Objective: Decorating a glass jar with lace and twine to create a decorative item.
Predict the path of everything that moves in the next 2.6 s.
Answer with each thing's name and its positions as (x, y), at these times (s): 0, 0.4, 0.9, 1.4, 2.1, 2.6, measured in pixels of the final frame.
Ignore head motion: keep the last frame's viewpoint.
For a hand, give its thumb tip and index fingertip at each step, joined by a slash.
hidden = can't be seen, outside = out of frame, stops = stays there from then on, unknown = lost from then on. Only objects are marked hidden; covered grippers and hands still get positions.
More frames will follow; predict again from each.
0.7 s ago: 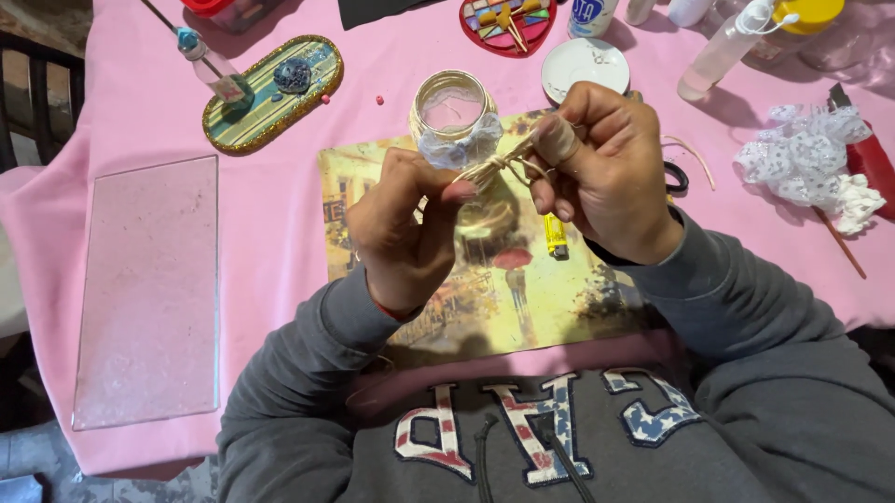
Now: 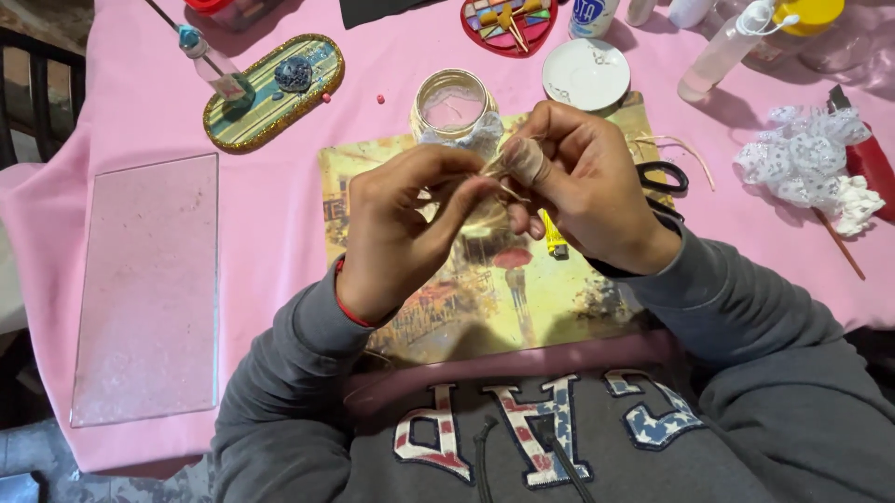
beige twine: (495, 168) (488, 174) (484, 171) (477, 185) (504, 170) (508, 182)
left hand: (490, 178)/(483, 175) (467, 178)/(464, 180) (480, 189)/(466, 182) (491, 200)/(459, 168) (470, 183)/(472, 207) (455, 201)/(452, 219)
right hand: (510, 153)/(517, 160) (467, 221)/(472, 188) (498, 191)/(470, 166) (489, 194)/(479, 167) (513, 168)/(513, 165) (524, 167)/(524, 170)

